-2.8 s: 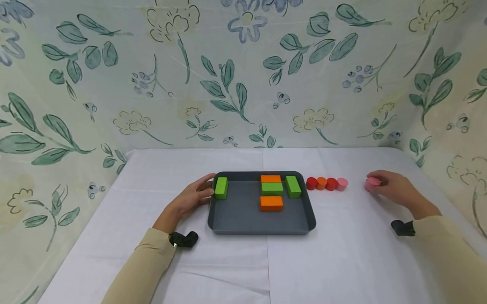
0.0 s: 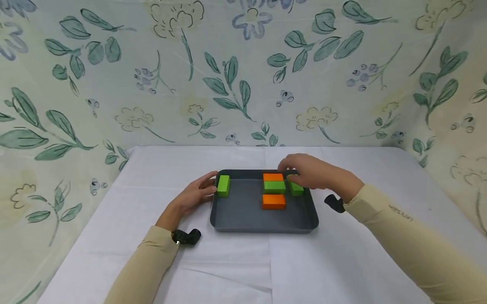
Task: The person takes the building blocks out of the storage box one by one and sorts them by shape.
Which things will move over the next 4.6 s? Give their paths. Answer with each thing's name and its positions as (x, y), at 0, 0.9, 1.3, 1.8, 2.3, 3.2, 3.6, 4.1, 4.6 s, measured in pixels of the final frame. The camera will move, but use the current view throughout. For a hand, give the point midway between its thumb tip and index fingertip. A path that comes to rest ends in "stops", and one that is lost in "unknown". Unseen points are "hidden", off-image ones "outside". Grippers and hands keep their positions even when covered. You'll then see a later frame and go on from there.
green rectangular block: (223, 185) (223, 185) (222, 186) (224, 188) (246, 185) (299, 174) (320, 172) (353, 177) (367, 184)
right hand: (287, 176) (232, 182) (225, 189) (225, 188) (246, 186) (299, 175) (321, 172) (352, 178) (367, 187)

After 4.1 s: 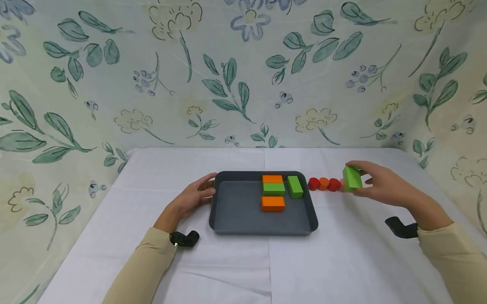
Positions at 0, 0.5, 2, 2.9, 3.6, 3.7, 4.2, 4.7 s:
green rectangular block: (352, 178) (366, 185) (325, 207) (321, 204) stops
right hand: (352, 180) (366, 188) (325, 207) (323, 207) (309, 194) (298, 197) (276, 211) (272, 213)

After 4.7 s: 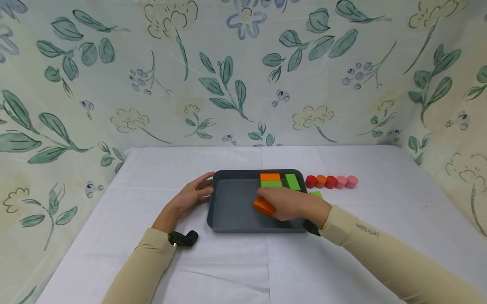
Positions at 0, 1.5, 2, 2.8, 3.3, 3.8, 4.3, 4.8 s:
orange rectangular block: (265, 206) (324, 187) (343, 197) (329, 199) stops
right hand: (270, 211) (329, 191) (346, 202) (332, 203) (333, 205) (333, 206) (329, 195) (295, 181)

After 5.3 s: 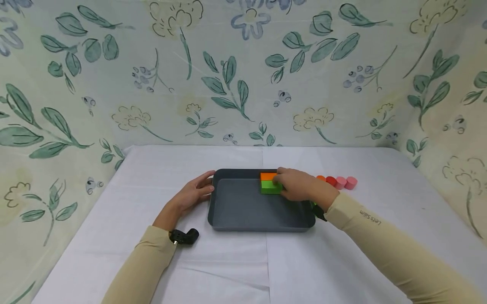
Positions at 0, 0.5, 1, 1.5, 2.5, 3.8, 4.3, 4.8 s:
green rectangular block: (270, 187) (268, 195) (269, 195) (266, 199) (301, 178) (350, 196) (340, 202) (339, 202)
right hand: (281, 190) (271, 195) (271, 197) (267, 200) (303, 180) (349, 197) (340, 203) (336, 205)

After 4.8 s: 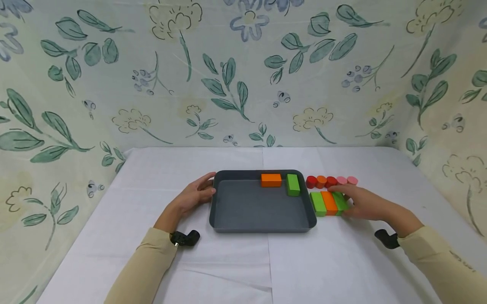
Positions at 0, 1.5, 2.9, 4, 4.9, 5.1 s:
orange rectangular block: (271, 180) (270, 180) (265, 188) (311, 174) (368, 189) (367, 195)
right hand: (337, 204) (280, 182) (267, 189) (311, 176) (364, 192) (366, 199)

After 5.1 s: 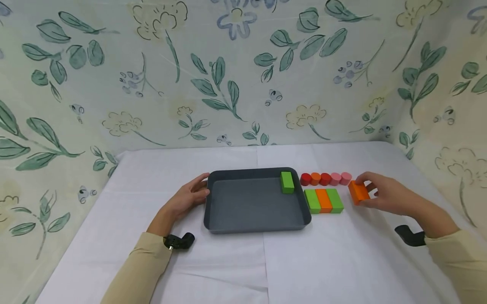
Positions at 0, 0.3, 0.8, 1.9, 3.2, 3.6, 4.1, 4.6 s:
orange rectangular block: (358, 193) (350, 201) stops
green rectangular block: (287, 182) (287, 182) (287, 182) (287, 182) (279, 190) (271, 195) (304, 176) (348, 179)
right hand: (359, 195) (352, 205) (347, 203) (334, 187) (282, 190) (272, 196) (306, 175) (348, 180)

